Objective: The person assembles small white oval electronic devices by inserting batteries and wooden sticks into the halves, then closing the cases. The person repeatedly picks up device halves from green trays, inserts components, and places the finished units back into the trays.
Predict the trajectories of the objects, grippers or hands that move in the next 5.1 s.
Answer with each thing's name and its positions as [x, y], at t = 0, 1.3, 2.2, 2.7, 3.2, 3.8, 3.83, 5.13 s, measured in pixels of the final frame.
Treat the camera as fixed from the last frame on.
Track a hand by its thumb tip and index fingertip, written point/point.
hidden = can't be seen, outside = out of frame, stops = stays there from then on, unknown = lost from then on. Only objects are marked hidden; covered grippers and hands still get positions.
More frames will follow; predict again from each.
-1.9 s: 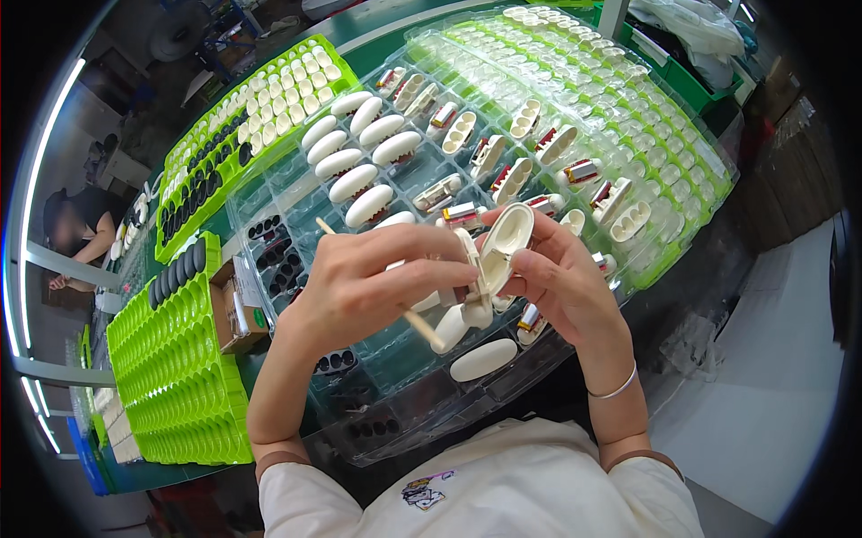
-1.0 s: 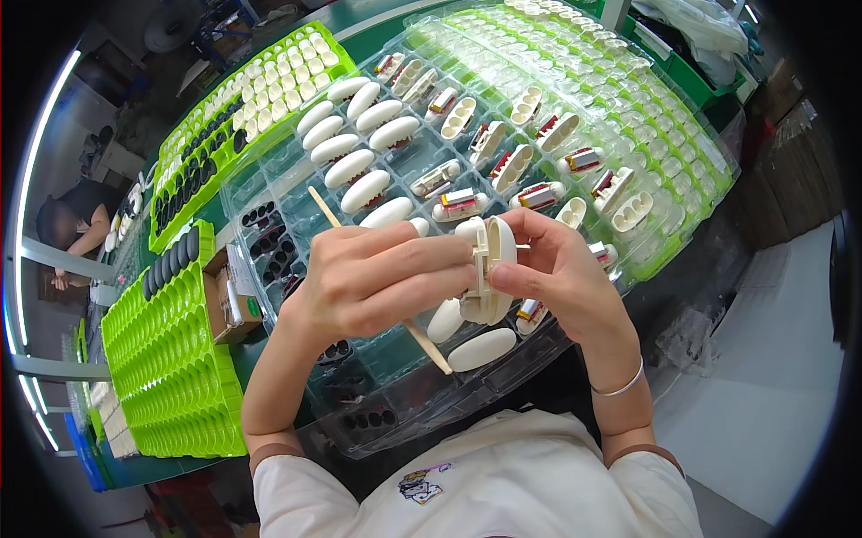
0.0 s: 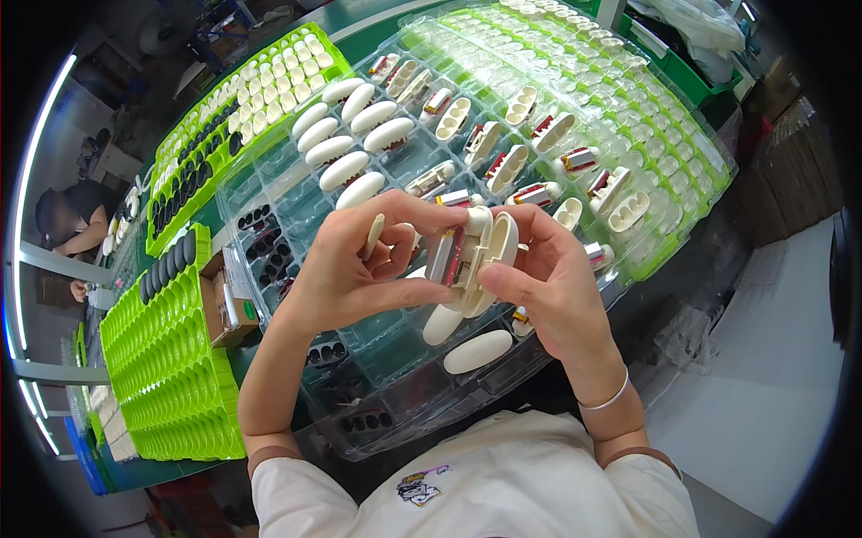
wooden stick: [373, 238] [430, 249] [182, 346] [409, 281] [445, 263] [421, 210] [422, 205] hidden
white oval case lid: [497, 261] [508, 246] [519, 250] [498, 241] [514, 234] [502, 229] [505, 228] [543, 242]
white case insert with battery: [461, 257] [491, 248] [503, 242] [482, 231] [487, 227] [480, 229] [481, 229] [522, 230]
left hand: [449, 307]/[447, 215] [476, 286]/[480, 207] [221, 290]/[212, 285] [421, 262]/[414, 256] [470, 264]/[458, 263] [487, 266]/[443, 217] [482, 264]/[443, 214] [483, 300]/[485, 301]
right hand: [486, 272]/[484, 219] [532, 223]/[478, 204] [531, 215]/[493, 204] [509, 208]/[485, 194] [510, 217]/[498, 194] [502, 222]/[478, 208] [500, 222]/[477, 210] [562, 214]/[531, 183]

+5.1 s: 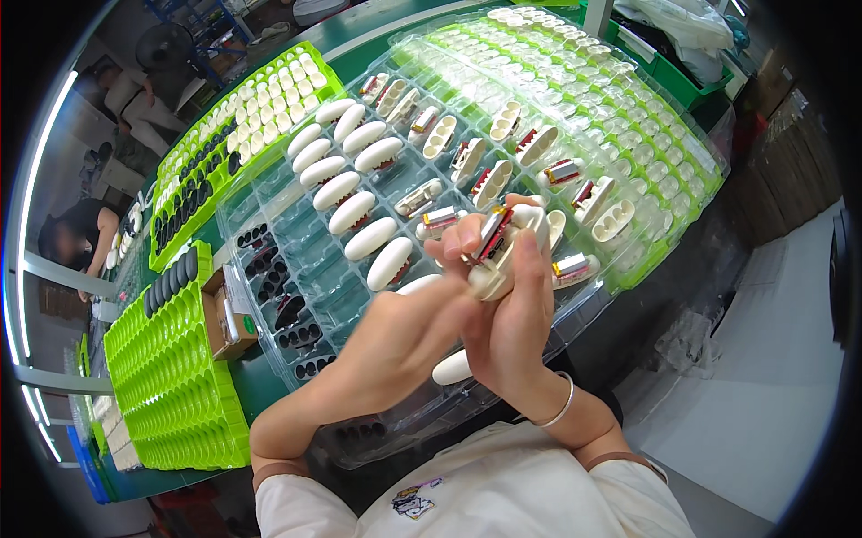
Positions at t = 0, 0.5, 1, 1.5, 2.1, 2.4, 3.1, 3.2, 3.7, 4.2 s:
wooden stick: hidden [372, 236] [391, 294] [391, 318] [389, 269] [394, 306] [376, 308] [383, 301] [430, 287] [297, 248]
white oval case lid: [519, 256] [466, 254] [475, 263] [480, 253] [480, 262] [486, 252] [502, 258] [510, 266] [459, 242] [389, 173]
white case insert with battery: [497, 245] [442, 239] [452, 246] [456, 236] [458, 243] [458, 242] [490, 236] [499, 241] [463, 261] [393, 183]
left hand: [462, 313]/[465, 314] [434, 255]/[430, 225] [446, 292]/[427, 237] [441, 280]/[428, 221] [447, 290]/[434, 244] [448, 285]/[431, 234] [423, 298]/[425, 287] [429, 295]/[432, 284] [446, 264]/[446, 221] [393, 187]/[377, 169]
right hand: [535, 228]/[506, 199] [476, 251]/[473, 190] [467, 286]/[491, 242] [468, 276]/[495, 239] [474, 281]/[507, 245] [488, 259]/[490, 203] [497, 275]/[536, 217] [496, 282]/[549, 225] [475, 275]/[488, 235] [623, 151]/[623, 123]

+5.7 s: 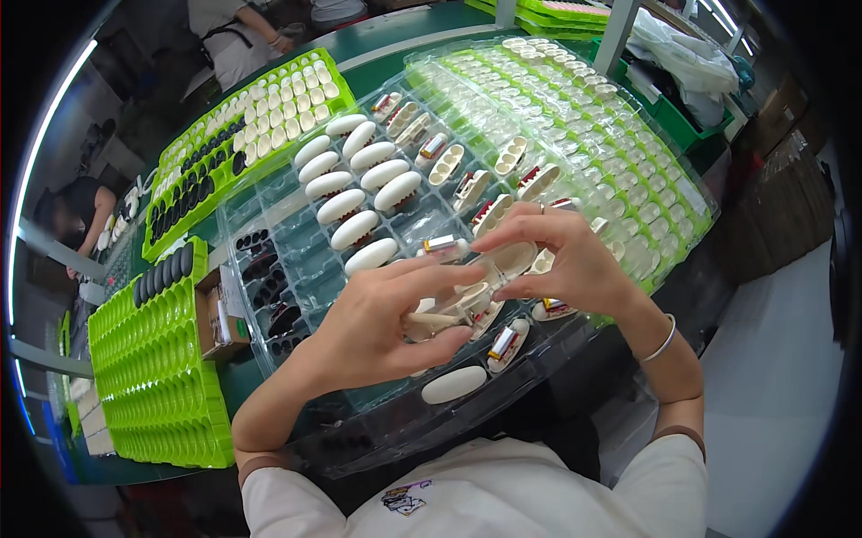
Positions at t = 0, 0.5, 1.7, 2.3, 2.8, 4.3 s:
wooden stick: [431, 319] [410, 323] [353, 248] [334, 278] [343, 295] [361, 343]
white case insert with battery: [458, 307] [446, 330] [370, 257] [363, 275] [366, 291] [405, 269]
white oval case lid: [505, 262] [474, 271] [438, 284] [450, 292] [456, 294] [475, 290]
left hand: [452, 329]/[479, 269] [445, 363]/[471, 267] [408, 270]/[394, 271] [415, 286]/[401, 274] [422, 297]/[408, 287] [391, 231]/[434, 244]
right hand: [505, 300]/[484, 250] [484, 291]/[471, 218] [469, 302]/[447, 280] [482, 294]/[467, 269] [490, 292]/[470, 268] [494, 275]/[473, 264]

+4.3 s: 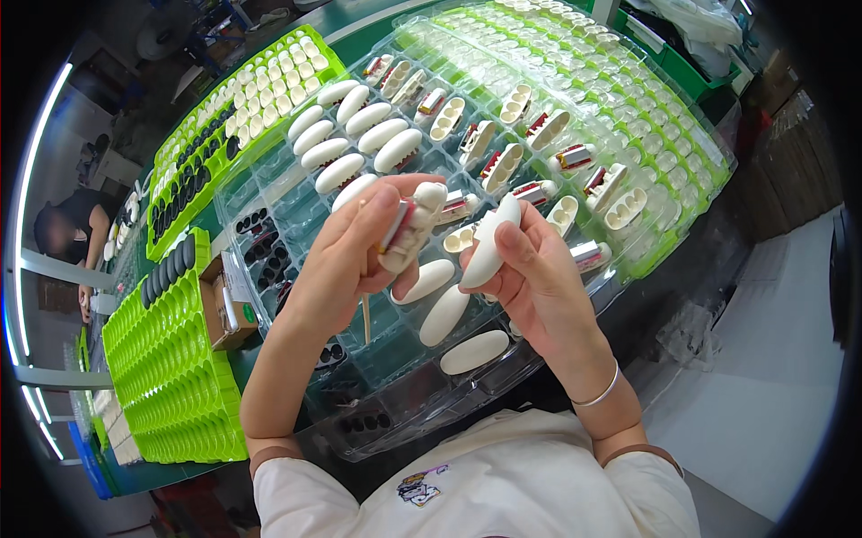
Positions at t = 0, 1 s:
wooden stick: [366, 312] [353, 294]
white case insert with battery: [411, 227] [372, 231]
white oval case lid: [490, 243] [462, 225]
left hand: [388, 183]/[440, 196] [409, 236]/[419, 233]
right hand: [510, 223]/[486, 216] [532, 199]/[469, 209]

